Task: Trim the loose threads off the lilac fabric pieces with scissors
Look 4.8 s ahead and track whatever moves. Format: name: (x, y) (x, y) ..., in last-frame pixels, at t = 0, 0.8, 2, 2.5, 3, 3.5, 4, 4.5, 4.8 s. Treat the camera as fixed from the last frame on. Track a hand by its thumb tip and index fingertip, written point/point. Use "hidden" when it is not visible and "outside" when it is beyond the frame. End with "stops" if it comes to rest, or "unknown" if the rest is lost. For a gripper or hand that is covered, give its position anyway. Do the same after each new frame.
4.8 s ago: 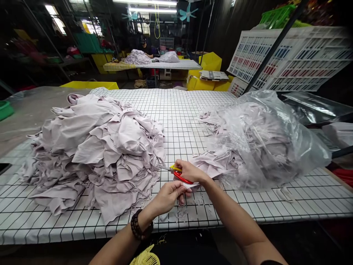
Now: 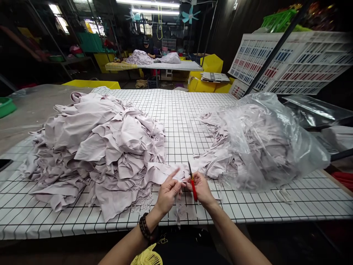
red and yellow scissors: (192, 183) (194, 189) (208, 181) (203, 170) (192, 198) (208, 159) (236, 175) (233, 162) (232, 158)
lilac fabric piece: (167, 174) (166, 175) (175, 172) (142, 120) hidden hidden hidden hidden hidden
lilac fabric piece: hidden hidden hidden hidden (212, 176) (179, 159) (182, 160) (188, 161) (178, 158)
left hand: (181, 182)/(185, 187) (184, 183)/(184, 187) (172, 158)/(173, 163) (152, 112)/(146, 111) unknown
right hand: (185, 182)/(193, 179) (190, 193)/(197, 186) (202, 182)/(209, 181) (202, 172)/(206, 171) (187, 202)/(193, 195) (208, 164)/(212, 159) (214, 177)/(226, 167) unknown

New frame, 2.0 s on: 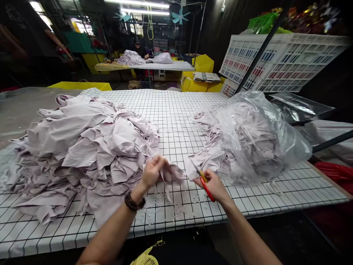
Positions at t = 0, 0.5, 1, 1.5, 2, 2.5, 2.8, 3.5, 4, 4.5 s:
red and yellow scissors: (203, 180) (198, 169) (187, 198) (202, 158) (227, 172) (226, 159) (225, 156) (235, 126) (197, 136) (208, 151)
lilac fabric piece: (170, 173) (135, 121) hidden hidden hidden hidden hidden hidden hidden hidden
lilac fabric piece: hidden hidden (207, 175) (173, 160) (175, 161) (183, 161) (174, 159) (197, 151) (173, 176) (176, 189)
left hand: (166, 159)/(168, 164) (145, 114)/(139, 112) unknown
right hand: (197, 181)/(204, 180) (197, 171)/(201, 170) (183, 202)/(188, 195) (202, 163)/(206, 158) (206, 176)/(218, 165) unknown

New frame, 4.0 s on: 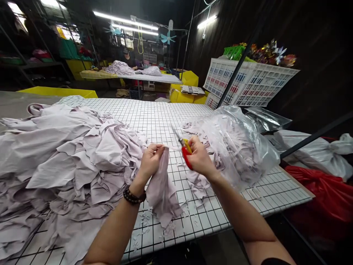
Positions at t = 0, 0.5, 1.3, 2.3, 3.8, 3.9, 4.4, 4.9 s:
red and yellow scissors: (185, 147) (195, 161) (212, 149) (205, 153) (209, 149) (210, 150) (213, 152) (214, 153)
lilac fabric piece: (162, 190) (166, 202) (163, 197) (166, 187) stops
left hand: (164, 147)/(166, 148) (173, 166)/(172, 171) (163, 163)/(162, 168) (198, 161)/(202, 161) (199, 156)/(199, 156) (202, 154)/(201, 152) (206, 156)/(205, 157) (204, 158)/(206, 159)
right hand: (184, 152)/(190, 147) (196, 165)/(198, 161) (212, 151)/(213, 147) (200, 160)/(207, 153) (205, 154)/(210, 149) (206, 154)/(211, 150) (209, 156)/(214, 152) (209, 157)/(214, 152)

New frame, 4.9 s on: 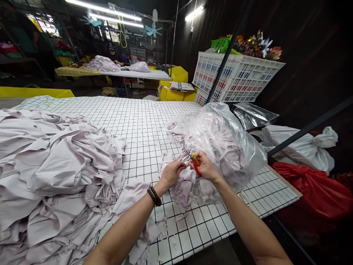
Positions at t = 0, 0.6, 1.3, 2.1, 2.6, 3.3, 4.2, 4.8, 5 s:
red and yellow scissors: (195, 161) (194, 166) (197, 166) (188, 167) (158, 183) (125, 196) (148, 204) (140, 203) (138, 204)
lilac fabric piece: (135, 205) (135, 205) (135, 205) (135, 205) (134, 231) (123, 249) (130, 242) (112, 255) (111, 255)
left hand: (185, 167)/(187, 168) (190, 168)/(188, 174) (191, 171)/(188, 170) unknown
right hand: (190, 166)/(195, 160) (190, 169)/(196, 164) (190, 167)/(198, 164) (182, 168)/(189, 165) (157, 187)/(163, 183) (130, 199)/(128, 192) (145, 207)/(150, 201) (138, 207)/(142, 199) (137, 208)/(139, 201)

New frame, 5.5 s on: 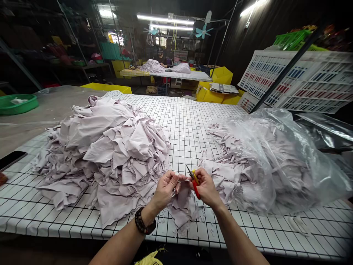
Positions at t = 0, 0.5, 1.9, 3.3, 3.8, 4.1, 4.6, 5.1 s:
red and yellow scissors: (195, 180) (197, 191) (213, 184) (205, 195) (180, 172) (195, 179) (197, 193) (196, 201)
lilac fabric piece: (184, 204) (183, 207) (185, 204) (175, 191) (171, 193) (176, 181) (183, 195) (180, 193)
left hand: (178, 175)/(181, 180) (183, 180)/(183, 185) (182, 174)/(180, 178) (188, 198)/(191, 201) (176, 204)/(177, 195) (178, 189)/(183, 190) (178, 188)/(182, 194) (181, 192)/(184, 197)
right hand: (188, 182)/(196, 178) (192, 197)/(202, 189) (204, 186)/(212, 186) (196, 197)/(203, 193) (176, 177)/(180, 170) (188, 183)/(196, 177) (188, 197)/(196, 191) (193, 210)/(201, 200)

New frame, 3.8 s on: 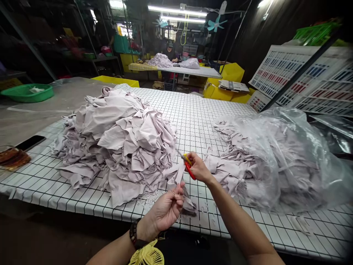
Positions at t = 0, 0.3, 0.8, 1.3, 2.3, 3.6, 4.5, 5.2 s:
red and yellow scissors: (187, 163) (202, 169) (202, 183) (200, 190) (199, 192) (224, 161) (200, 168) (211, 188)
lilac fabric piece: (178, 180) (183, 169) (189, 183) (186, 182) (184, 182) (156, 120) (160, 124) (160, 124)
left hand: (181, 191)/(183, 184) (185, 176)/(190, 178) (185, 176)/(188, 182) (187, 180)/(189, 186) (186, 180)/(187, 187) (160, 92)/(152, 95) (196, 163)/(202, 172) unknown
right hand: (183, 167)/(186, 161) (194, 173)/(202, 168) (193, 186)/(201, 181) (197, 198)/(205, 190) (197, 195)/(206, 192) (225, 163)/(229, 161) (202, 171)/(203, 168) (209, 192)/(211, 188)

